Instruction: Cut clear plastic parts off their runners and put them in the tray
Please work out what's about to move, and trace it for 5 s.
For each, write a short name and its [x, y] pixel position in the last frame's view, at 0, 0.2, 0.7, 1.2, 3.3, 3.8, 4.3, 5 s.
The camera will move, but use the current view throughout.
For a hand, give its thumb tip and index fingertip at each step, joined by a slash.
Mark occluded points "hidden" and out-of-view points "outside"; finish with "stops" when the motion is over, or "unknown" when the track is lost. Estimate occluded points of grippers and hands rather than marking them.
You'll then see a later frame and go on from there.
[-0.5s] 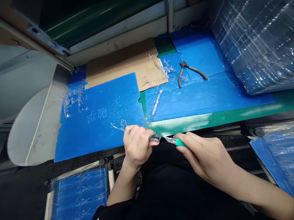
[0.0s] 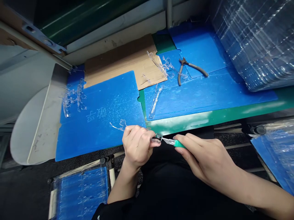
green utility knife: [177, 144] [179, 141] [190, 126] [192, 119] outside outside [278, 152] [205, 144]
clear plastic part: [140, 134] [141, 133] [164, 139] [167, 151] outside outside hidden hidden
clear plastic part: [155, 102] [155, 102] [155, 102] [155, 102] hidden hidden [169, 125] [162, 131]
left hand: [159, 141]/[155, 137] [160, 141]/[155, 138] [165, 135]/[174, 122] [174, 136]/[180, 131] unknown
right hand: [179, 147]/[175, 143] [180, 144]/[177, 138] [176, 128]/[173, 121] [175, 124]/[177, 128] outside outside [283, 157]/[266, 149] [208, 148]/[201, 136]

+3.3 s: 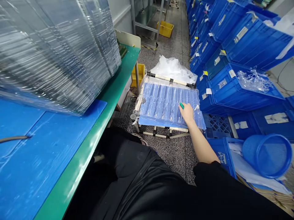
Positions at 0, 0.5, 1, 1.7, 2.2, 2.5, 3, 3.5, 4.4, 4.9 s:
green utility knife: [182, 106] [184, 103] [114, 147] outside outside outside outside outside outside outside
right hand: [179, 107]/[182, 104] [180, 105]/[184, 103] [113, 150]/[114, 149] outside outside outside outside unknown

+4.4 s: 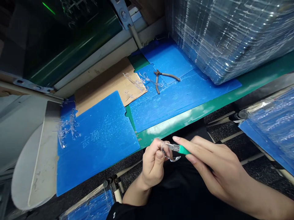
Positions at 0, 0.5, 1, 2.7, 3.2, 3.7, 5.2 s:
green utility knife: [183, 150] [188, 139] [185, 138] hidden [129, 169] [168, 112] [178, 67]
gray-handled cutting pliers: [161, 78] [161, 78] [161, 78] [161, 78] [161, 78] [161, 78] [158, 143]
clear plastic part: [169, 154] [142, 135] [141, 137] outside hidden hidden hidden
clear plastic part: [134, 81] [134, 81] [134, 81] [134, 81] [134, 81] [134, 81] [107, 133]
clear plastic part: [151, 81] [151, 81] [151, 81] [151, 81] [151, 81] [151, 81] [130, 105]
clear plastic runner: [143, 79] [143, 79] [143, 79] [143, 79] [143, 79] [143, 79] [128, 119]
left hand: [159, 152]/[168, 157] [136, 132]/[120, 126] [132, 132]/[121, 126] outside outside [97, 150]/[90, 142] [93, 127]/[108, 116]
right hand: [190, 154]/[175, 138] [173, 142]/[173, 137] [171, 139]/[166, 145] unknown

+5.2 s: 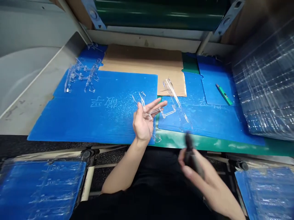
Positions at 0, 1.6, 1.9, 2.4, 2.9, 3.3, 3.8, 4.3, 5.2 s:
gray-handled cutting pliers: [191, 156] [185, 155] [207, 172] [220, 181] [197, 161] [190, 161] [193, 162] [204, 147] [229, 164]
clear plastic part: [176, 101] [190, 126] [190, 126] [193, 123] [178, 132] [174, 134] [176, 138] [190, 135] [178, 122]
clear plastic runner: [165, 112] [180, 124] [180, 124] [182, 125] [197, 135] [194, 136] [198, 141] [203, 123] [179, 92]
clear plastic runner: [166, 88] [166, 88] [166, 88] [166, 88] [166, 88] [166, 88] [166, 88] [166, 88] [158, 87]
left hand: [137, 100]/[160, 101] [154, 104]/[151, 105] [156, 90]/[145, 90] [204, 117]/[202, 113] [191, 137]/[181, 141] [180, 137]/[175, 142] [181, 139]/[176, 145] [202, 129]/[189, 134] [185, 94]/[178, 97]
right hand: [188, 163]/[183, 157] [177, 161]/[176, 164] [199, 182]/[194, 184] [211, 193]/[202, 191] [189, 170]/[186, 171] [182, 169]/[183, 170] [185, 172]/[184, 173] [196, 154]/[194, 157] [217, 168]/[210, 169]

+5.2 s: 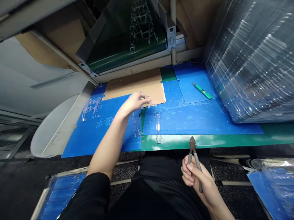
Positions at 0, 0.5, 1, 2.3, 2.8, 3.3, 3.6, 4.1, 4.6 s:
green utility knife: [203, 92] [203, 92] [203, 92] [170, 138] [170, 147] [169, 149] [171, 148] [178, 134] [167, 146]
gray-handled cutting pliers: [193, 156] [181, 150] [175, 96] stops
clear plastic part: [158, 125] [158, 125] [158, 125] [138, 137] [140, 137] [143, 138] [144, 138] [150, 145] [155, 148]
clear plastic runner: [149, 101] [128, 99] hidden hidden hidden hidden hidden hidden hidden
left hand: [154, 102]/[150, 105] [127, 97]/[125, 100] [95, 98]/[93, 104] [141, 139]/[144, 138] [150, 143]/[150, 141] [153, 144]/[152, 142] [154, 144]/[154, 142] [156, 150]/[158, 148] [149, 145]/[158, 153]
right hand: [187, 162]/[185, 165] [175, 158]/[175, 160] [171, 102]/[177, 98] [164, 141]/[160, 138] [164, 148]/[160, 143] [166, 148]/[164, 147] [167, 147]/[166, 146] [173, 135]/[172, 132] [168, 149]/[161, 139]

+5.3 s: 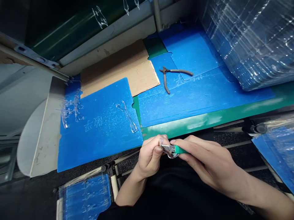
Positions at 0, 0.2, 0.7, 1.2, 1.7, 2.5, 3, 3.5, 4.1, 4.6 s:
green utility knife: [178, 150] [179, 152] [179, 149] [179, 145] [183, 132] [191, 144] [169, 152] [170, 157] [185, 133] [222, 149]
clear plastic part: [168, 150] [168, 152] [168, 149] [167, 145] [169, 155] [145, 134] [130, 147] [134, 148] [161, 155] [211, 152]
left hand: [161, 150]/[170, 154] [161, 152]/[170, 155] [161, 149]/[170, 153] [161, 146]/[170, 152] [161, 153]/[174, 156] [151, 150]/[131, 148] [144, 156]/[146, 149] [150, 158]/[150, 152] [187, 174]/[174, 164] [232, 213]/[225, 198]
right hand: [183, 155]/[171, 146] [182, 156]/[170, 148] [181, 154]/[174, 153] [180, 148]/[173, 147] [183, 137]/[180, 134] [169, 140]/[169, 142] [169, 156]/[164, 151] [170, 161]/[168, 157] [184, 137]/[180, 133] [214, 153]/[221, 157]

